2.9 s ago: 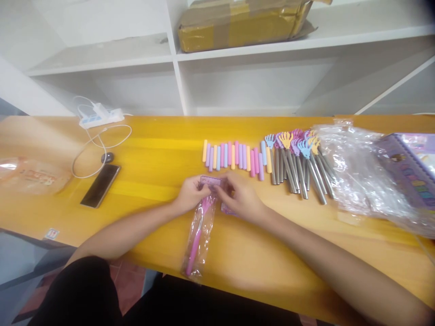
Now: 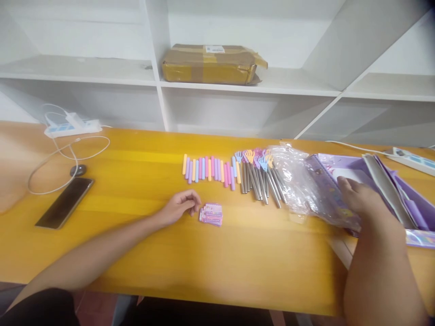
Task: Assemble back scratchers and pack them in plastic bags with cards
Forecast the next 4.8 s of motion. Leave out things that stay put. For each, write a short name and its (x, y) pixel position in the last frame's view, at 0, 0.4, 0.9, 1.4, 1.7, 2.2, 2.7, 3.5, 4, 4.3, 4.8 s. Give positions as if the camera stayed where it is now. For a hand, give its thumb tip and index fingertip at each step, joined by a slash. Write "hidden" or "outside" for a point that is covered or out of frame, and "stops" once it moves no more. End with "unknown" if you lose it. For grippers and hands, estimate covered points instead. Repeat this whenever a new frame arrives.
telescopic metal rod with yellow claw: (277, 176) (277, 176) (277, 176) (277, 172) (295, 170) (322, 163) (252, 197) (244, 200) (243, 202) (241, 205) (241, 200)
yellow handle grip: (185, 164) (185, 164) (185, 164) (185, 164) (185, 164) (180, 160) (203, 206) (201, 207) (199, 206) (197, 210) (199, 206)
left hand: (196, 203)/(197, 204) (189, 198)/(191, 199) (190, 199)/(191, 200) (183, 191)/(187, 191) (176, 167)/(174, 162) (176, 165)/(174, 163) (192, 208)/(196, 207) (195, 208)/(198, 209) (195, 208)/(199, 207) (195, 214)/(200, 208) (194, 208)/(201, 205)
right hand: (339, 178)/(340, 178) (284, 178)/(288, 181) (272, 178)/(277, 183) (276, 181)/(280, 183) (286, 174)/(292, 180) (309, 163)/(304, 171) (247, 191)/(246, 200) (249, 195)/(237, 198) (249, 197)/(237, 200) (246, 199)/(236, 206) (273, 183)/(260, 186)

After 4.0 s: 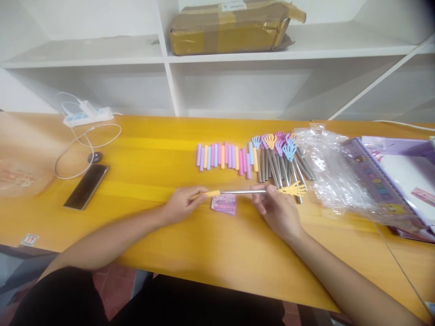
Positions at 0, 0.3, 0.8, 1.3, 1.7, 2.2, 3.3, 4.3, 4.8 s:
telescopic metal rod with yellow claw: (262, 191) (259, 194) (258, 189) (254, 192) (252, 194) (250, 196) (243, 208) (238, 197) (241, 205)
yellow handle grip: (210, 194) (208, 197) (209, 193) (207, 195) (207, 196) (207, 197) (212, 209) (202, 197) (210, 203)
left hand: (205, 196)/(210, 194) (206, 201)/(211, 196) (205, 196)/(212, 193) (204, 198)/(210, 193) (204, 199)/(211, 194) (204, 202)/(209, 195) (210, 213)/(215, 206) (206, 200)/(208, 198) (208, 203)/(216, 197)
right hand: (268, 185)/(252, 188) (264, 188)/(251, 195) (299, 170)/(281, 173) (284, 176)/(275, 183) (281, 179)/(280, 190) (278, 182)/(280, 195) (259, 195)/(261, 209) (245, 204)/(244, 190) (254, 205)/(240, 198)

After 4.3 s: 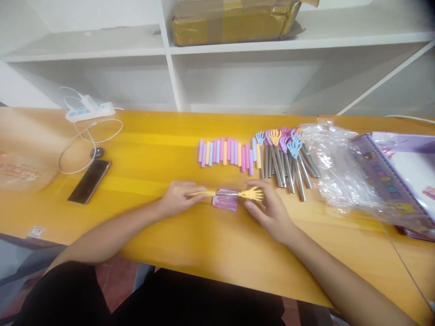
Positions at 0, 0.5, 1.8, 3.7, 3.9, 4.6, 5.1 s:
telescopic metal rod with yellow claw: (239, 194) (241, 201) (257, 196) (275, 204) (272, 206) (231, 211) (234, 211)
yellow handle grip: (203, 193) (211, 199) (167, 184) (149, 190) (158, 194) (208, 210) (206, 207)
left hand: (207, 196)/(209, 194) (209, 199)/(217, 193) (163, 181)/(167, 182) (149, 192)/(151, 187) (157, 196)/(159, 191) (210, 213)/(208, 208) (204, 210)/(207, 204)
right hand: (246, 200)/(246, 187) (256, 202)/(242, 194) (334, 202)/(330, 205) unknown

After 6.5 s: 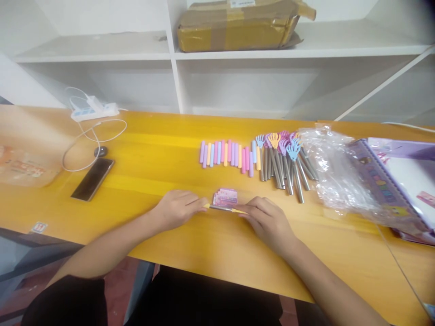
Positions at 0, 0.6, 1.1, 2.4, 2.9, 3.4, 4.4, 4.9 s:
telescopic metal rod with yellow claw: (231, 209) (232, 209) (234, 203) (278, 199) (279, 195) (283, 197) stops
yellow handle grip: (206, 206) (207, 205) (203, 199) (157, 177) (157, 175) (160, 180) (160, 183) (151, 184)
left hand: (204, 206)/(204, 203) (205, 206)/(204, 203) (201, 200)/(201, 197) (157, 180)/(160, 177) (155, 177)/(159, 175) (159, 182)/(162, 179) (154, 185)/(161, 182) (147, 185)/(154, 182)
right hand: (243, 213)/(235, 207) (245, 211)/(238, 206) (256, 207)/(246, 203) (383, 216)/(375, 218) (396, 215)/(392, 212) unknown

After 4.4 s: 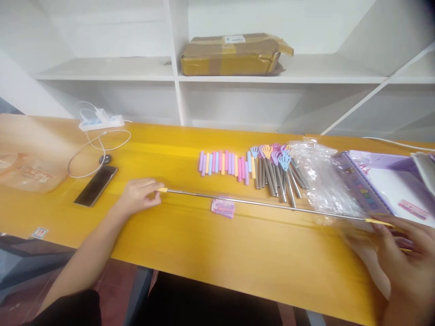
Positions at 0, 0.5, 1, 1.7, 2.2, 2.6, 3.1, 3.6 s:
telescopic metal rod with yellow claw: (277, 206) (275, 205) (270, 201) (231, 211) (234, 209) (233, 210) (231, 212) (230, 213)
yellow handle grip: (162, 189) (154, 190) (171, 193) (207, 208) stops
left hand: (156, 191)/(163, 188) (150, 191)/(156, 188) (166, 194)/(174, 189) (197, 208)/(206, 206) (198, 210)/(205, 207) (197, 210)/(205, 206) (198, 211)/(204, 208) (198, 211)/(201, 211)

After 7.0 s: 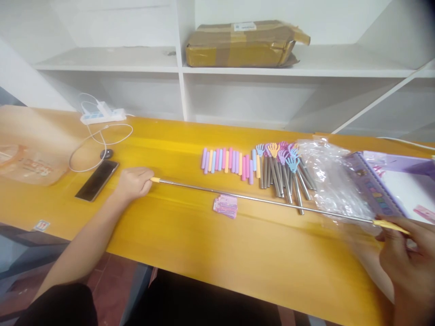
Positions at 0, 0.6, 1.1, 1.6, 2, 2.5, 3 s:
telescopic metal rod with yellow claw: (280, 204) (280, 201) (267, 194) (233, 205) (237, 205) (240, 190) (241, 190)
yellow handle grip: (155, 179) (154, 178) (184, 184) (211, 200) (213, 199) (212, 192) (213, 191)
left hand: (148, 179)/(147, 184) (146, 176)/(148, 182) (177, 183)/(174, 190) (204, 199)/(200, 204) (207, 198)/(203, 205) (208, 195)/(208, 198) (208, 195)/(208, 197)

